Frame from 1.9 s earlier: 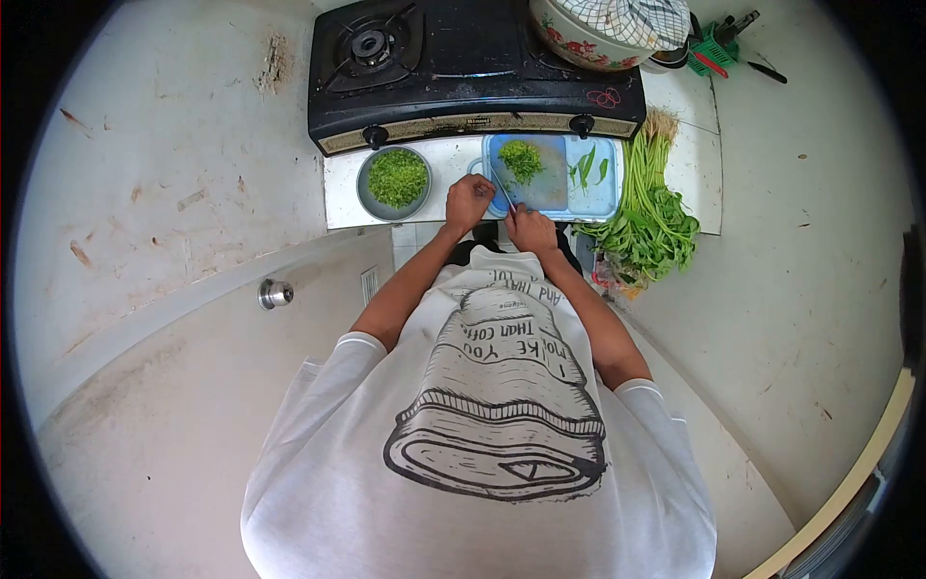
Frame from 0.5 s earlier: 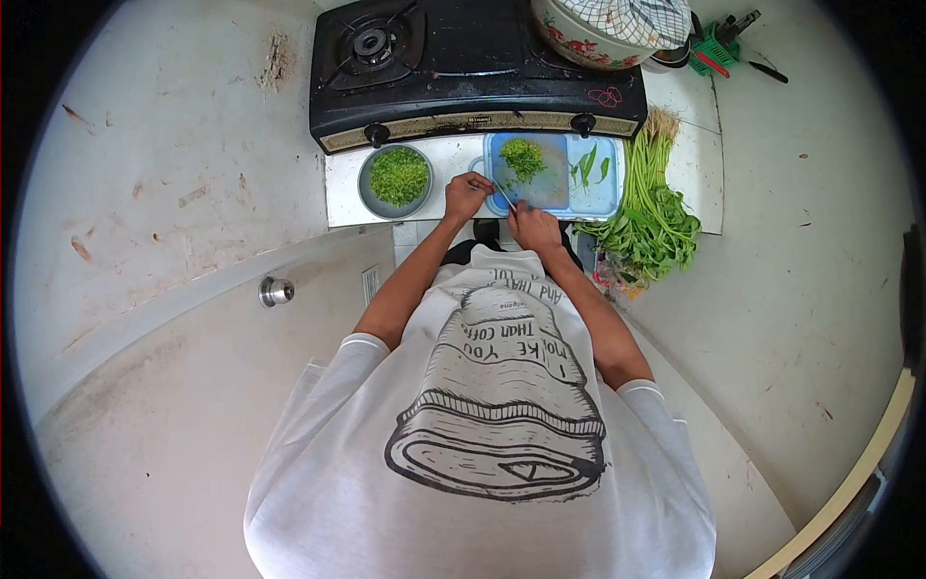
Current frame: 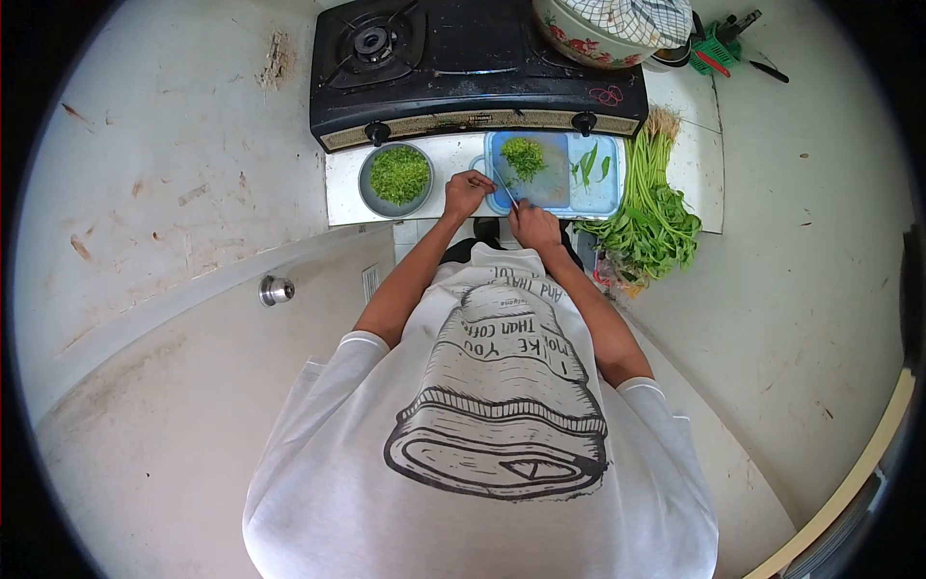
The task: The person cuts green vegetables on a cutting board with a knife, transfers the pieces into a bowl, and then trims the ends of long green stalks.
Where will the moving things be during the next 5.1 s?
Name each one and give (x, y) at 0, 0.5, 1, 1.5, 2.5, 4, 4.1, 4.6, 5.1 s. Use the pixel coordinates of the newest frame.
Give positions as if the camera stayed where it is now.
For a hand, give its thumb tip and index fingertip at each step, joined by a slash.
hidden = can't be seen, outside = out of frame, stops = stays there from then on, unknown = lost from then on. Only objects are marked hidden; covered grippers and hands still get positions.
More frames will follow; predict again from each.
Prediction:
red-handled kitchen knife: (509, 197) (508, 199) (510, 202) (514, 197) (520, 179) (526, 206) (525, 199) (532, 172) (541, 182)
left hand: (493, 188)/(491, 185) (496, 189)/(483, 187) (496, 189)/(483, 188) (495, 189)/(484, 189) (496, 187)/(502, 162) (482, 188)/(482, 161) (485, 188)/(483, 163) (496, 191)/(501, 163) (503, 185)/(517, 156)
right hand: (512, 211)/(523, 211) (509, 214)/(523, 213) (511, 216)/(524, 214) (516, 214)/(529, 214) (524, 199)/(539, 199) (543, 219)/(551, 211) (541, 213)/(550, 207) (545, 182)/(556, 177) (553, 199)/(563, 192)

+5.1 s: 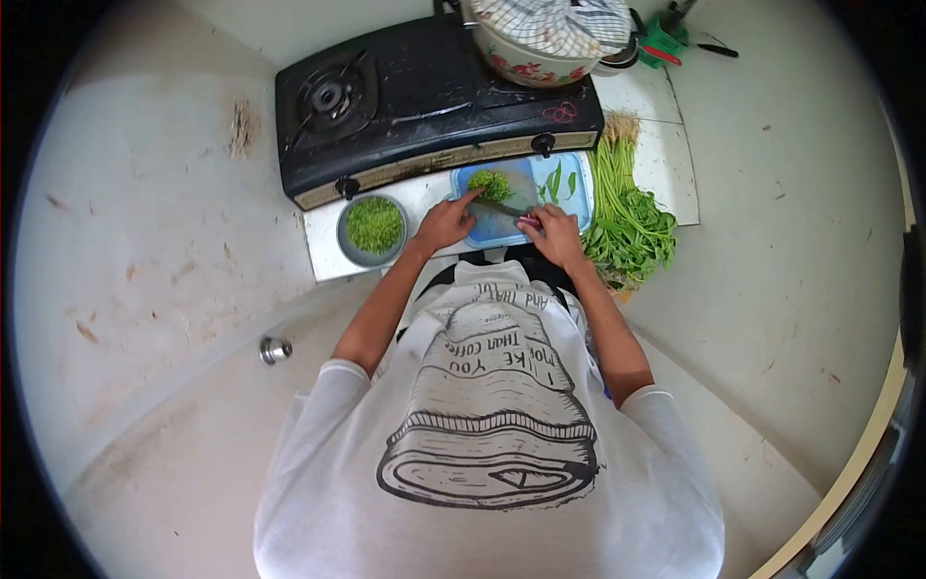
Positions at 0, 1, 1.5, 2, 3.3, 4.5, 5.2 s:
red-handled kitchen knife: (509, 211) (592, 244) (609, 249) (610, 243) (646, 151) (625, 173) (559, 181)
long green chili pepper: (556, 178) (556, 178) (555, 177) (560, 187) (590, 187) (588, 196) (523, 217)
left hand: (473, 221)/(482, 190) (551, 193)/(569, 193) (550, 192)/(562, 191) (565, 188)/(570, 183) (603, 182)/(603, 185) (602, 201)/(604, 193) (526, 216)/(525, 214)
right hand: (522, 226)/(532, 217) (600, 266)/(601, 274) (614, 269)/(615, 278) (616, 265)/(616, 271) (620, 171)/(624, 169) (603, 197)/(606, 197) (537, 211)/(542, 212)

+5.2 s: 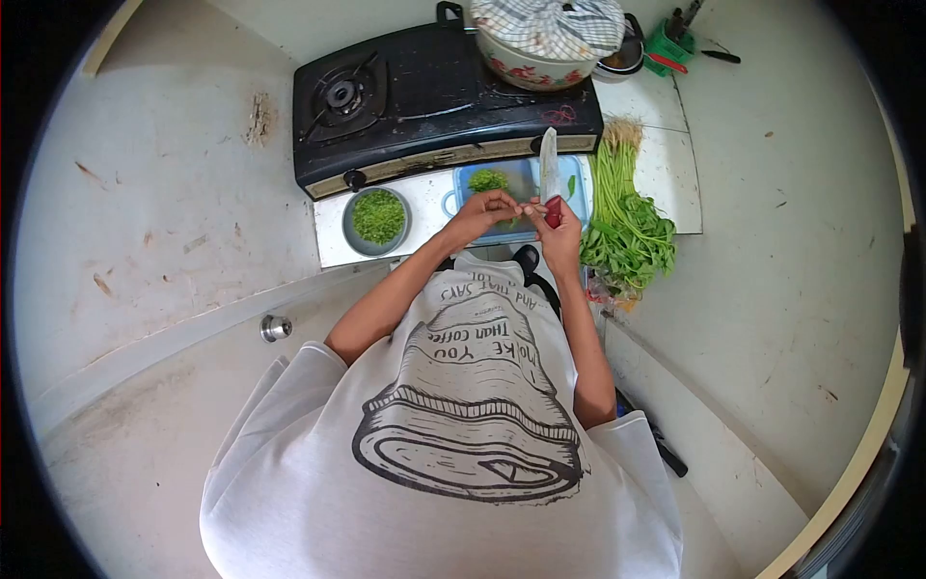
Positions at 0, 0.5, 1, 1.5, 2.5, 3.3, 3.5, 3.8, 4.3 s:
red-handled kitchen knife: (550, 179) (492, 198) (495, 179) (509, 205) (499, 228) (494, 226) stops
long green chili pepper: (517, 214) (451, 234) (465, 221) (465, 222) (471, 217) stops
left hand: (516, 212)/(517, 211) (454, 231)/(459, 231) (464, 216)/(471, 218) (468, 220)/(469, 216) (464, 228)/(472, 214) stops
right hand: (527, 207)/(533, 209) (467, 223)/(476, 226) (481, 210)/(489, 209) (518, 221)/(526, 223) (512, 244)/(525, 240) (502, 240)/(515, 237) (497, 236)/(509, 234) (504, 238)/(516, 235) (495, 238)/(508, 238)

